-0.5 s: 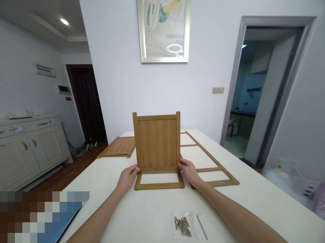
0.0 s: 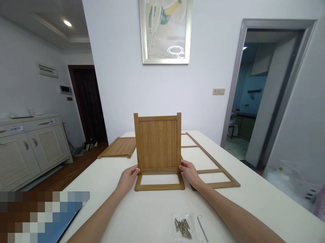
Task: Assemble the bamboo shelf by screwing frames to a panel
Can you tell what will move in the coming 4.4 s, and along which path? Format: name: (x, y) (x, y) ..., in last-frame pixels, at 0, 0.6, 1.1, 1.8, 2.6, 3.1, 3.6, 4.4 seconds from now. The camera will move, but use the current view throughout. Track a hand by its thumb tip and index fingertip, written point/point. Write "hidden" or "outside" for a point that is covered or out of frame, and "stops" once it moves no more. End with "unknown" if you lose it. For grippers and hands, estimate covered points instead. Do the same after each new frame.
bamboo shelf panel: (158, 144) (158, 144) (158, 144) (156, 141) (161, 132) (146, 146) (139, 127) (161, 140)
left hand: (140, 168)/(143, 165) (140, 168)/(143, 166) (140, 168)/(143, 166) (141, 168)/(144, 167) (121, 154)/(109, 146) (130, 159)/(130, 159) (135, 159)/(131, 164) (140, 164)/(140, 159)
right hand: (180, 166)/(179, 167) (181, 166)/(180, 167) (180, 167)/(179, 167) (178, 160)/(177, 161) (197, 124)/(195, 123) (184, 126)/(176, 119) (165, 162)/(166, 153) (175, 160)/(176, 162)

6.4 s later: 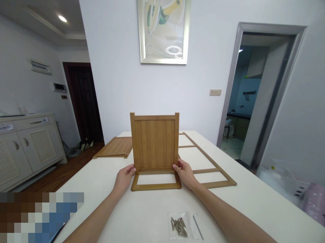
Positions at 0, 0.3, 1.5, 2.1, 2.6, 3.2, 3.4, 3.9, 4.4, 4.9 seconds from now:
bamboo shelf panel: (155, 143) (155, 143) (154, 144) (153, 143) (154, 143) (155, 148) (156, 152) (156, 159) (156, 161) (156, 161)
left hand: (137, 169)/(136, 164) (136, 169)/(136, 164) (136, 168)/(136, 165) (136, 168)/(136, 164) (135, 168)/(135, 164) (135, 167)/(136, 166) (136, 168)/(137, 170) (135, 169)/(136, 175) (134, 172)/(134, 179) (137, 171)/(136, 171)
right hand: (173, 164)/(173, 164) (173, 165)/(173, 165) (176, 168)/(173, 165) (175, 168)/(173, 165) (175, 167)/(174, 165) (175, 165)/(175, 163) (175, 168)/(176, 169) (175, 170)/(178, 172) (175, 171)/(177, 175) (201, 168)/(203, 159)

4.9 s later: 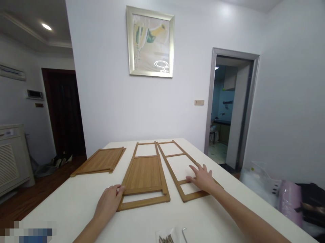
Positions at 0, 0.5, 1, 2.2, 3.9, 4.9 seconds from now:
bamboo shelf panel: (144, 173) (144, 173) (144, 173) (149, 174) (188, 163) (188, 164)
bamboo ladder-shaped side frame: (145, 167) (145, 167) (145, 167) (146, 168) (135, 166) (126, 165)
bamboo ladder-shaped side frame: (183, 166) (194, 165) stops
left hand: (123, 186)/(121, 187) (128, 190)/(123, 185) (126, 194)/(123, 183) (129, 197)/(127, 186) (111, 183)/(109, 177) (101, 175)/(101, 179)
right hand: (188, 176)/(190, 168) (203, 178)/(207, 172) (199, 174)/(201, 168) (164, 182)/(169, 184) (205, 173)/(205, 174) (188, 175)/(189, 176)

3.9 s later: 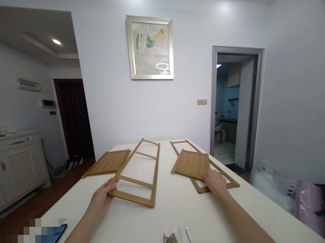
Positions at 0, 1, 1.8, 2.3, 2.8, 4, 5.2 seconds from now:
bamboo shelf panel: (192, 164) (192, 164) (192, 165) (192, 164) (192, 164) (186, 165) (170, 156)
bamboo ladder-shaped side frame: (139, 167) (130, 167) (142, 161) (141, 162) (142, 162) (142, 163) (136, 160)
left hand: (117, 184)/(115, 178) (108, 176)/(108, 180) (145, 192)/(142, 207) (146, 192)/(141, 207) (144, 192)/(144, 198) (137, 191)/(142, 195) (132, 186)/(136, 187)
right hand: (208, 174)/(209, 175) (191, 176)/(193, 177) (190, 178)/(191, 178) (201, 171)/(208, 173) (201, 172)/(208, 174) (194, 169)/(196, 164) (155, 142)/(152, 143)

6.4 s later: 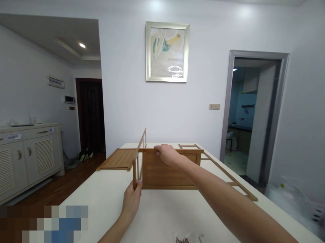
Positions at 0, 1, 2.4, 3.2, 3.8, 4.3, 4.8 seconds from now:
left hand: (141, 179)/(140, 189) (142, 153)/(140, 147) (141, 148)/(142, 148) (143, 152)/(142, 152) stops
right hand: (159, 153)/(157, 154) (159, 152)/(154, 148) (160, 153)/(155, 151) (169, 153)/(165, 146) (234, 177)/(235, 173) (235, 183)/(242, 186) (248, 193)/(249, 192)

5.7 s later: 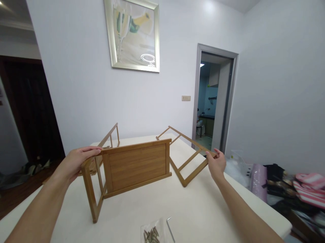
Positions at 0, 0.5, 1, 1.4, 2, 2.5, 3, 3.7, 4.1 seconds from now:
bamboo ladder-shaped side frame: (181, 152) (174, 149) (171, 150) (172, 150) (164, 149) stops
right hand: (207, 151)/(214, 149) (193, 144)/(196, 140) (185, 169)/(184, 167) (182, 173)/(182, 171) (179, 179)/(176, 172) (177, 182)/(175, 174) (176, 182)/(175, 176) (177, 182)/(176, 180) (177, 182)/(176, 179)

